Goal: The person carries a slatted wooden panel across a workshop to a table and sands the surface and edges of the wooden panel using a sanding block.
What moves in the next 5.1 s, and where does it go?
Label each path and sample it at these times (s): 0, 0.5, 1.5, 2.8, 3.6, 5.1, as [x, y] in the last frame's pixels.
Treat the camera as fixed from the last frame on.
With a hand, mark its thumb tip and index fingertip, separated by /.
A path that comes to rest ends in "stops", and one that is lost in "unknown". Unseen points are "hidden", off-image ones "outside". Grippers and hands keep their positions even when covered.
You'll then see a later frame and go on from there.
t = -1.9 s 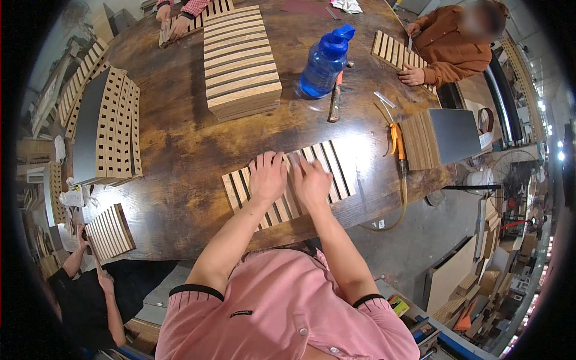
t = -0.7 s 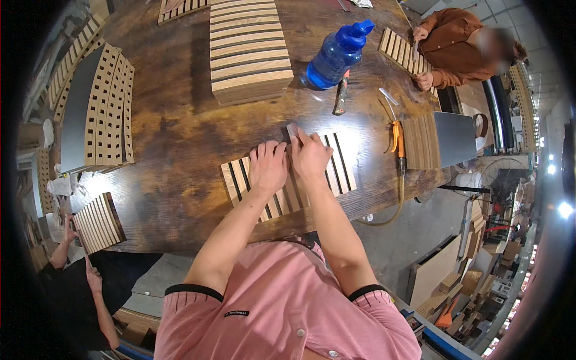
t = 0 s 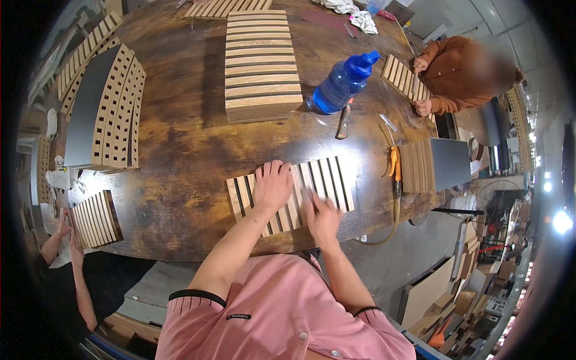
slatted wooden panel: [291, 196] [293, 193] [295, 194] [293, 194] [302, 191] [301, 192]
thin sanding block: [307, 198] [316, 203] [321, 210] [316, 198] [328, 208] [320, 211]
left hand: [288, 174]/[287, 164] [290, 172]/[289, 161] [296, 174]/[295, 162] [293, 175]/[291, 164] [302, 172]/[300, 160] [299, 171]/[298, 160]
right hand: [308, 202]/[312, 190] [319, 209]/[324, 198] [321, 214]/[328, 205] [315, 202]/[322, 192] [328, 211]/[334, 202] [320, 215]/[324, 203]

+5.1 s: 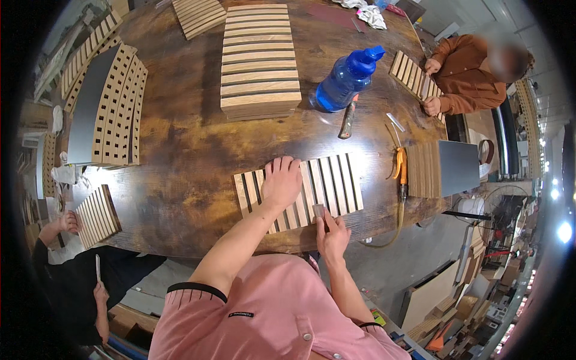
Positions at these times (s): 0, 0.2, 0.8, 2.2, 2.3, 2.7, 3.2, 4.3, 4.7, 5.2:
thin sanding block: [320, 213] [312, 178] [325, 226] [311, 213] [311, 215] [308, 206] [300, 175] [310, 194] [320, 219] [302, 188]
left hand: [298, 171]/[297, 160] [298, 170]/[298, 159] [298, 170]/[296, 158] [289, 174]/[285, 164] [289, 174]/[286, 164] [285, 173]/[281, 162] [286, 171]/[283, 161] [286, 173]/[283, 163] stops
right hand: [318, 217]/[323, 205] [315, 184]/[318, 174] [325, 232]/[329, 224] [310, 219]/[315, 206] [312, 221]/[317, 210] [306, 213]/[312, 201] [302, 181]/[305, 170] [311, 202]/[315, 189] [316, 225]/[322, 216] [304, 195]/[308, 185]

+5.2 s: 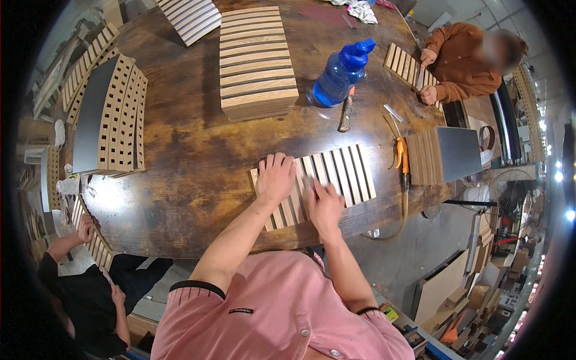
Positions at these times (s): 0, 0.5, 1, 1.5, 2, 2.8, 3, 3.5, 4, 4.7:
thin sanding block: [308, 184] [313, 201] [316, 203] [322, 215] [309, 179] [313, 166] [309, 146] [330, 227] [298, 175] [297, 149]
right hand: [311, 190]/[314, 180] [313, 205]/[316, 193] [316, 208]/[319, 197] [322, 216]/[325, 206] [310, 184]/[313, 176] [313, 170]/[317, 162] [308, 153]/[311, 142] [329, 232]/[334, 222] [300, 179]/[303, 168] [299, 158]/[302, 151]

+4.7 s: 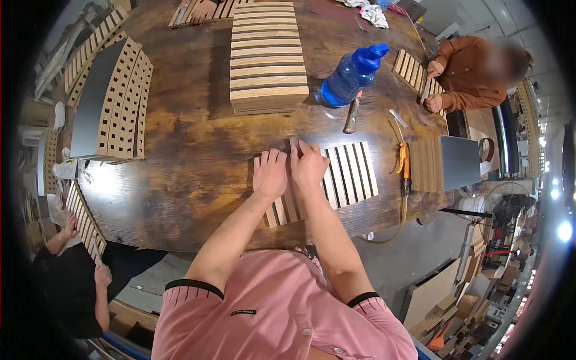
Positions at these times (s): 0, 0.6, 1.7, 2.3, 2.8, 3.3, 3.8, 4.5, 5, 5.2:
thin sanding block: [294, 145] [293, 142] [299, 154] [300, 169] [305, 206] [285, 158] [281, 144] [283, 149] [284, 143] [288, 165]
left hand: [282, 163]/[283, 157] [282, 163]/[282, 157] [282, 162]/[281, 157] [281, 162]/[281, 156] [279, 158]/[279, 154] [273, 153]/[271, 152] [274, 153]/[270, 154] [275, 152]/[270, 152] [276, 150]/[273, 150] [272, 154]/[268, 156]
right hand: [295, 154]/[299, 147] [294, 144]/[297, 137] [298, 162]/[301, 151] [301, 176]/[305, 163] [307, 211]/[309, 201] [285, 162]/[289, 153] [284, 151]/[287, 143] [285, 153]/[289, 144] [285, 146]/[289, 137] [287, 173]/[291, 163]

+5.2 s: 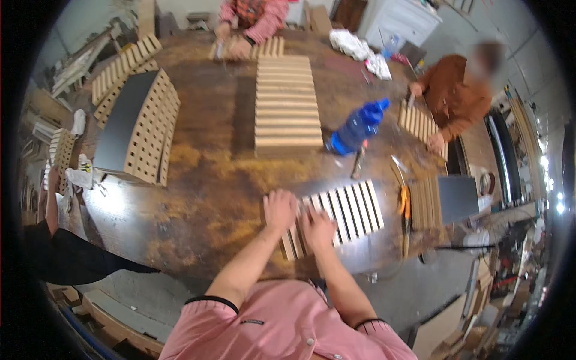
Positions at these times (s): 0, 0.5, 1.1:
thin sanding block: [306, 208] [326, 238] [310, 246]
left hand: [292, 197]/[289, 199] [300, 199]/[298, 195] [311, 233]/[308, 233]
right hand: [305, 215]/[309, 207] [325, 243]/[328, 234] [310, 246]/[310, 236]

